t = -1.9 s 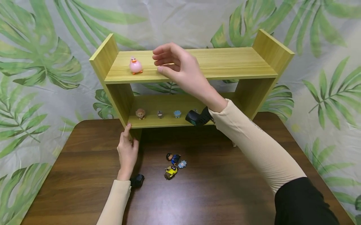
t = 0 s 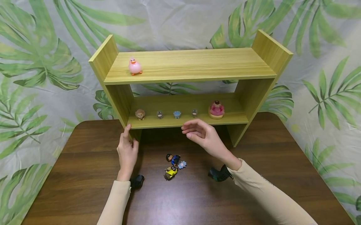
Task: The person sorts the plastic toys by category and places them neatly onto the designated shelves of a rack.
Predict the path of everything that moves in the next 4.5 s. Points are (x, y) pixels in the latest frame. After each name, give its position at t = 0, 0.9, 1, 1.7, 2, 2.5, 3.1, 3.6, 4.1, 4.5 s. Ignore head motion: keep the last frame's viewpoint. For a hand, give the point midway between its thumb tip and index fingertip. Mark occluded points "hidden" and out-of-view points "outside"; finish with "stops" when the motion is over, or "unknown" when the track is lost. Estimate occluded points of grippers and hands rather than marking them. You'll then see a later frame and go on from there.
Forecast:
small light blue figurine with hat: (182, 165) (182, 165) (182, 165) (182, 165) (182, 165) (182, 165) (182, 165) (183, 161) (185, 154) (186, 149)
right hand: (188, 130) (188, 146) (188, 148) (186, 160) (186, 161) (184, 164) (185, 162) (185, 158) (186, 152) (187, 148)

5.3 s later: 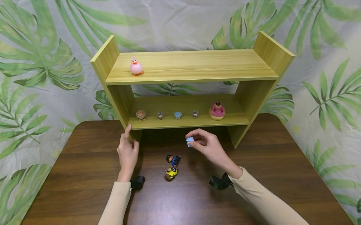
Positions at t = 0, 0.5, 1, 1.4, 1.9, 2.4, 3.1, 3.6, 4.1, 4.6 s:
small light blue figurine with hat: (190, 142) (190, 134) (190, 128) (190, 124) (191, 115) (188, 105) (183, 93) (179, 82) (175, 75) (170, 69)
right hand: (190, 140) (192, 132) (191, 128) (191, 124) (192, 115) (189, 105) (184, 92) (180, 82) (176, 75) (170, 68)

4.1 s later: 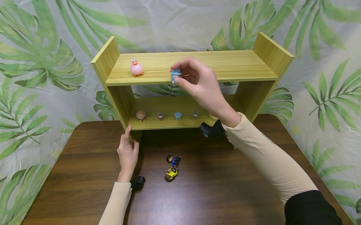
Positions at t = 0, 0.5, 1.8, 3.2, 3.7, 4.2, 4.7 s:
small light blue figurine with hat: (175, 76) (170, 70) (162, 67) stops
right hand: (176, 75) (171, 69) (161, 65) (180, 71) (187, 78) (191, 93) (190, 115)

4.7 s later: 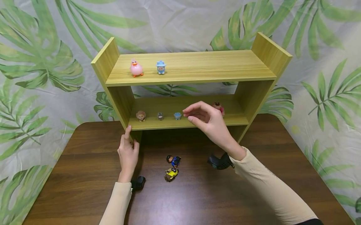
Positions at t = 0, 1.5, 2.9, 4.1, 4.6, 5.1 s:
black-haired toy figure in blue shirt: (174, 161) (174, 161) (176, 161) (182, 158) (186, 153) (188, 147)
right hand: (189, 115) (179, 154) (175, 160) (181, 155) (186, 150) (187, 145)

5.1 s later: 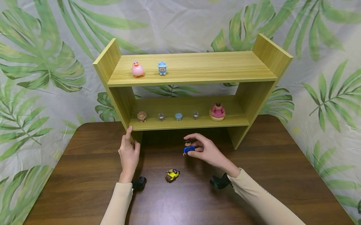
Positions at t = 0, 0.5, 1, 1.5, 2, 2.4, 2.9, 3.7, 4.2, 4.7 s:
black-haired toy figure in blue shirt: (189, 148) (190, 143) (193, 136) (195, 128) (197, 121) (198, 114) (199, 108) (202, 92) (203, 83) (201, 73)
right hand: (188, 146) (190, 140) (193, 134) (195, 126) (197, 120) (199, 113) (200, 106) (204, 90) (203, 81) (202, 71)

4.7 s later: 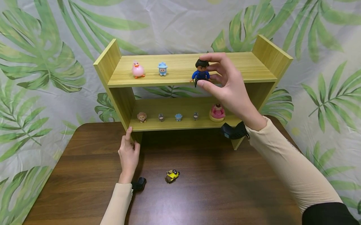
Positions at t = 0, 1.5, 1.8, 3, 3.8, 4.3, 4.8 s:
black-haired toy figure in blue shirt: (201, 74) (196, 64) stops
right hand: (202, 72) (196, 61) (196, 61) (203, 59) (212, 67) (210, 82) (206, 100)

